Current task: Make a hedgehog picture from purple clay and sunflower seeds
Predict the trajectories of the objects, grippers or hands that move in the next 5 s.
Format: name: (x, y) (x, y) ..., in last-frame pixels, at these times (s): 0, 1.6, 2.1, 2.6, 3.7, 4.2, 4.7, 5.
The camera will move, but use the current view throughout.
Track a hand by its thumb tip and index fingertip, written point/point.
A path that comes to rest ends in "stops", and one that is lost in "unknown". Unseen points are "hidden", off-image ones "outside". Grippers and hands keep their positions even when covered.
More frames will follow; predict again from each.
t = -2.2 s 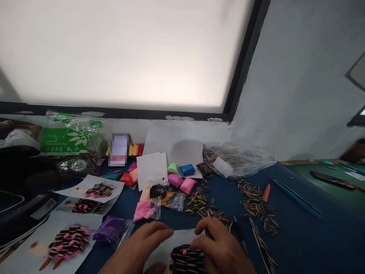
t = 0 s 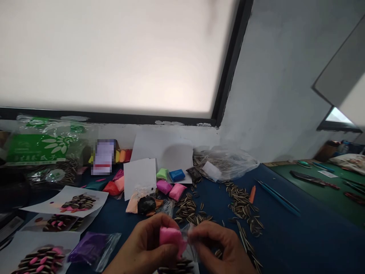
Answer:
pink clay in clear plastic bag: (174, 240) (174, 243) (172, 245) (163, 229) (139, 220) stops
left hand: (183, 246)/(177, 237) (189, 240)/(180, 246) (188, 251)/(179, 245) (173, 230)/(169, 222) unknown

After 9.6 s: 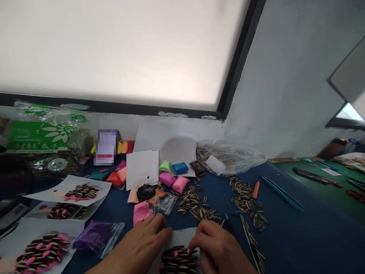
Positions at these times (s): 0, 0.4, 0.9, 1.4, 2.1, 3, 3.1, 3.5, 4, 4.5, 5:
left hand: outside/(172, 242) outside/(173, 239) outside/(173, 237) outside/(174, 238) outside/(174, 239) (154, 271)/(175, 239) (154, 270)/(175, 238) (156, 272)/(176, 239) outside/(174, 240) outside/(173, 239) outside/(173, 237)
right hand: (204, 256)/(188, 250) (204, 258)/(184, 255) (206, 258)/(188, 258) (206, 259)/(188, 259) (201, 256)/(183, 257) (203, 253)/(185, 256) (205, 255)/(187, 257) (208, 257)/(192, 260) (203, 253)/(191, 253) (195, 248)/(190, 255) (195, 248)/(188, 254)

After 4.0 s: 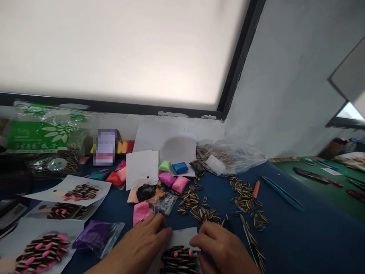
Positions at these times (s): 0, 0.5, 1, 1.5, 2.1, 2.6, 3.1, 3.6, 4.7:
pink clay in clear plastic bag: (143, 211) (143, 211) (143, 211) (143, 211) (145, 212) (162, 222) (170, 233) (170, 233) (172, 237)
left hand: outside/(174, 240) outside/(173, 239) outside/(173, 237) outside/(173, 236) (138, 214)/(146, 204) (174, 213)/(166, 218) (181, 227)/(173, 227) (181, 229)/(172, 227) (183, 233)/(174, 230)
right hand: (203, 253)/(191, 253) (195, 248)/(190, 255) (195, 248)/(188, 254) (200, 241)/(192, 248) (202, 229)/(201, 243) (199, 229)/(196, 239) (210, 234)/(201, 219) (210, 235)/(210, 233) (204, 219)/(201, 220)

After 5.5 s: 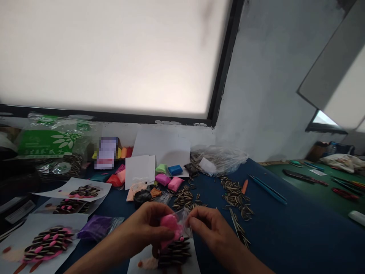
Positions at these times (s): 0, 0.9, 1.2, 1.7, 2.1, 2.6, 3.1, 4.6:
left hand: (180, 235)/(176, 227) (178, 237)/(180, 220) (183, 237)/(180, 221) (181, 231)/(173, 225) (182, 231)/(178, 220) (186, 230)/(177, 221) (188, 231)/(171, 224) (140, 201)/(150, 186)
right hand: (187, 217)/(188, 232) (184, 222)/(184, 231) (184, 230)/(183, 228) (180, 231)/(178, 233) (181, 231)/(179, 233) (180, 230)/(184, 237) (178, 235)/(177, 239) (182, 218)/(187, 225)

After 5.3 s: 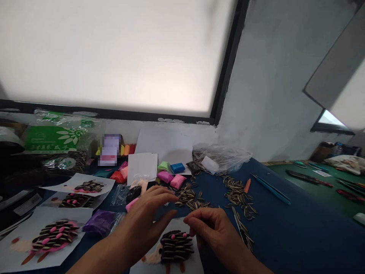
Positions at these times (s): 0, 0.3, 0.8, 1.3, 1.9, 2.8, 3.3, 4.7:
small pink clay ball: (186, 221) (186, 220) (194, 223) (170, 203) (175, 212) (184, 226) (180, 241) (176, 254)
left hand: (176, 209)/(180, 202) (189, 210)/(188, 209) (199, 216)/(198, 230) (178, 188)/(166, 217) (185, 197)/(168, 223) (196, 210)/(183, 237) (166, 205)/(166, 206) (151, 213)/(158, 217)
right hand: (184, 216)/(184, 229) (183, 225)/(185, 227) (192, 221)/(190, 223) (202, 211)/(195, 218) (206, 206)/(201, 215) (187, 232)/(188, 231) (184, 239)/(182, 246) (183, 252)/(179, 255)

